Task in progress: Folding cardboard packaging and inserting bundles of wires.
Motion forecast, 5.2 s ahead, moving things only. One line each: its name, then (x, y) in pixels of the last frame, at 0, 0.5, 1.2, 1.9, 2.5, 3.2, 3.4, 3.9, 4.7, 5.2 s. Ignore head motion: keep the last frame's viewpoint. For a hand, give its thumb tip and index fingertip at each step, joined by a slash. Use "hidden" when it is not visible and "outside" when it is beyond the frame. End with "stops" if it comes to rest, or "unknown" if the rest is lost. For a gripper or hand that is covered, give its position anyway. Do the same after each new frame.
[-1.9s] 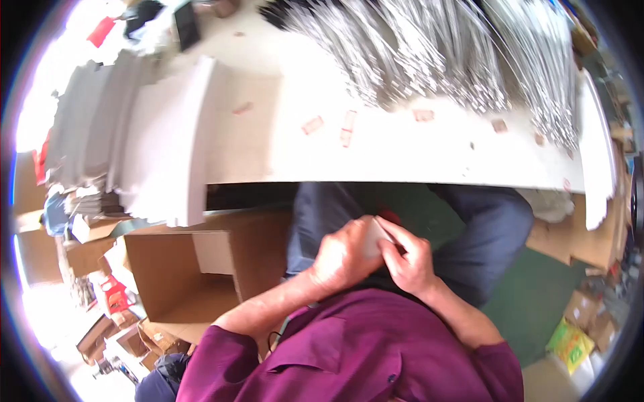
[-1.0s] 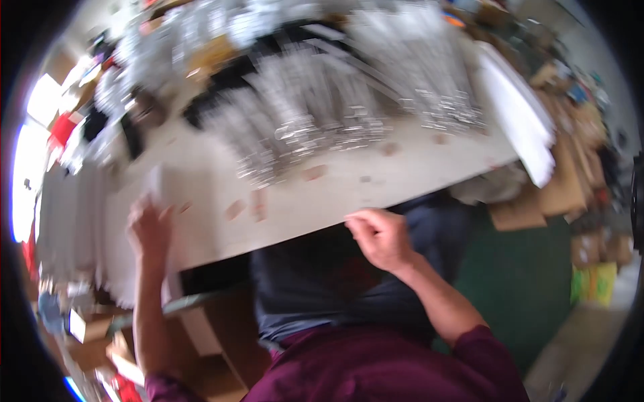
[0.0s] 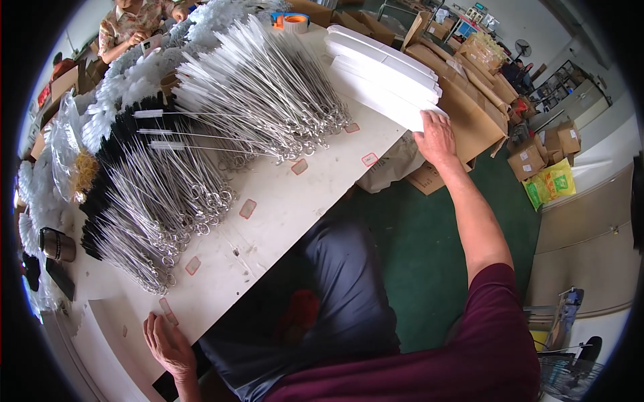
long white cardboard box: (380, 92) (382, 94) (315, 84) (192, 299) (185, 300) (185, 308) (187, 311) (197, 309) (204, 294) (206, 293)
left hand: (171, 331)/(156, 316) (169, 329)/(156, 315) (182, 331)/(170, 321) (234, 293)/(209, 257) (218, 292)/(197, 260) (222, 295)/(202, 269) (228, 298)/(208, 270) (234, 304)/(212, 277) (215, 310)/(184, 282) (220, 306)/(192, 284)
right hand: (418, 132)/(424, 111) (420, 132)/(425, 109) (376, 147)/(388, 110) (252, 283)/(221, 262) (244, 276)/(243, 249) (236, 266)/(238, 270) (242, 269)/(244, 275) (252, 288)/(227, 260) (248, 280)/(221, 253) (253, 274)/(224, 254)

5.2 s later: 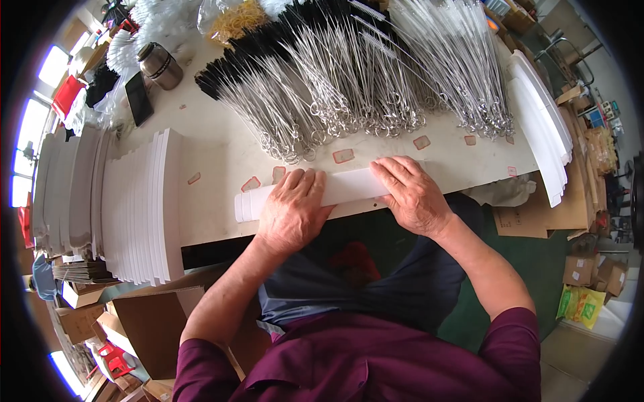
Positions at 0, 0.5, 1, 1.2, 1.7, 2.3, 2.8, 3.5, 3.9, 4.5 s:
long white cardboard box: (330, 189) (341, 196) (343, 196) (347, 218) (303, 251) (306, 270) (306, 282) (310, 291) (317, 286) (319, 287)
left hand: (332, 209)/(322, 173) (342, 230)/(330, 182) (283, 230)/(264, 195) (297, 250)/(283, 216) (335, 256)/(320, 219) (345, 263)/(333, 217) (343, 264)/(332, 234) (351, 263)/(327, 229) (350, 268)/(332, 241) (349, 270)/(332, 250)
right hand: (383, 198)/(376, 165) (357, 214)/(348, 180) (409, 199)/(417, 163) (413, 208)/(409, 183) (376, 230)/(379, 207) (352, 242)/(353, 238) (342, 254)/(344, 252) (340, 254)/(338, 243) (340, 247)/(345, 247) (345, 245)/(351, 251)

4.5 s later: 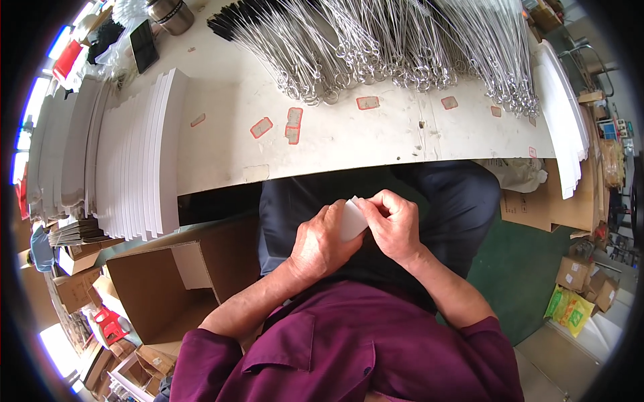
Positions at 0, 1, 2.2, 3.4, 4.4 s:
left hand: (360, 230)/(345, 206) (359, 224)/(342, 195) (361, 231)/(347, 200) (356, 226)/(336, 196) (351, 226)/(337, 190)
right hand: (360, 201)/(366, 209) (359, 206)/(354, 189) (375, 205)/(358, 200) (355, 216)/(355, 198) (345, 210)/(345, 184)

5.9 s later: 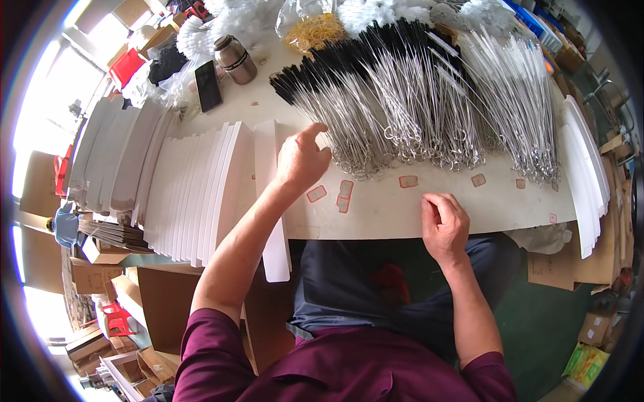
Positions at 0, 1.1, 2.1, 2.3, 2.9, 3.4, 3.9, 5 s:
bunch of black-tipped wire brushes: hidden (314, 128) (237, 48) (243, 42) (463, 153) (536, 183) (534, 181) (523, 125)
bunch of white-tipped wire brushes: hidden hidden hidden hidden hidden (494, 95) (480, 96) (504, 59)
left hand: (329, 151)/(326, 139) (324, 162)/(326, 156) (190, 33)/(205, 29) (225, 70)/(229, 68) (419, 260)/(430, 259) (469, 209)/(472, 203) (506, 154)/(495, 158) (538, 36)/(532, 37)
right hand: (427, 202)/(428, 197) (426, 203)/(427, 199) (335, 164)/(338, 136) (334, 156)/(333, 142) (462, 162)/(437, 156) (532, 184)/(520, 179) (528, 187)/(516, 185) (520, 120)/(508, 118)

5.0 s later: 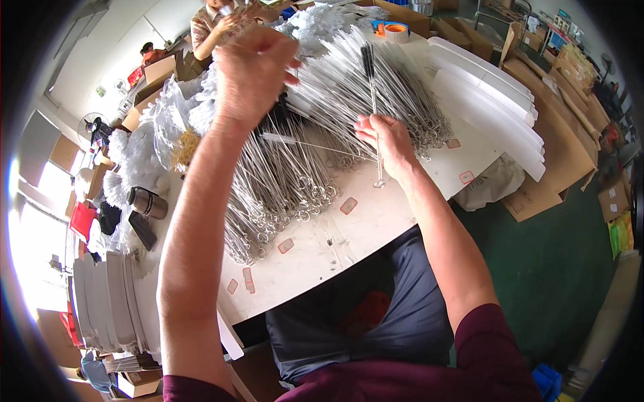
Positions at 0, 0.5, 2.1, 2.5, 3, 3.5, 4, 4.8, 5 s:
long white cardboard box: (226, 337) (226, 337) (226, 337) (226, 337) (201, 305) (180, 308) (178, 303) (199, 308) (202, 304)
bunch of black-tipped wire brushes: (375, 116) (373, 116) (312, 260) (311, 270) (308, 276) (299, 310) (298, 326) (292, 307) (299, 306)
bunch of white-tipped wire brushes: (297, 85) (230, 51) (277, 267) (287, 280) (281, 290) (270, 326) (266, 340) (266, 319) (274, 317)
left hand: (286, 44)/(288, 48) (111, 28)/(125, 21) (230, 224)/(231, 230) (253, 274)/(250, 266) (222, 294)/(204, 303) (178, 289)/(202, 276) (188, 280)/(193, 263) (222, 287)/(235, 275) (235, 292)/(253, 280)
right hand: (368, 114)/(357, 121) (367, 115)/(356, 121) (324, 274)/(314, 279) (329, 284)/(322, 290) (330, 289)/(332, 293) (324, 319)/(328, 324) (324, 332)/(331, 338) (294, 317)/(299, 304) (279, 326)/(278, 292)

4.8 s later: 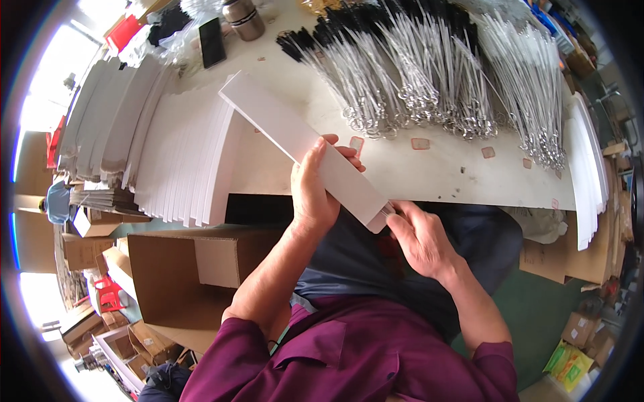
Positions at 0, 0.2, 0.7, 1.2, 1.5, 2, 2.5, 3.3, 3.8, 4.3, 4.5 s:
long white cardboard box: (307, 149) (319, 146) (341, 212) (364, 236) (366, 236) (360, 232) (361, 237) (366, 240) (365, 246) (362, 261) (367, 257)
bunch of black-tipped wire brushes: (385, 210) (396, 213) (421, 221) (446, 230) (434, 221) (426, 215) (421, 219) hidden hidden hidden hidden
bunch of white-tipped wire brushes: (385, 210) (396, 213) (424, 221) (451, 229) (435, 222) (428, 215) (421, 219) hidden hidden hidden hidden
left hand: (320, 142)/(335, 139) (341, 157)/(358, 156) (372, 243)/(392, 205) (382, 244)/(383, 217) (385, 244)/(385, 218) (382, 237)/(377, 215) (385, 245)/(377, 220) (388, 249)/(376, 225) (389, 253)/(379, 220) (396, 252)/(387, 214) (396, 251)/(383, 222)
right hand: (385, 223)/(390, 210) (365, 224)/(383, 185) (413, 250)/(418, 228) (478, 201)/(480, 209) (453, 200)/(444, 201) (448, 206)/(440, 199) (429, 216)/(430, 209) (412, 226)/(416, 214) (417, 235)/(407, 222) (400, 244)/(396, 228) (397, 244)/(396, 227)

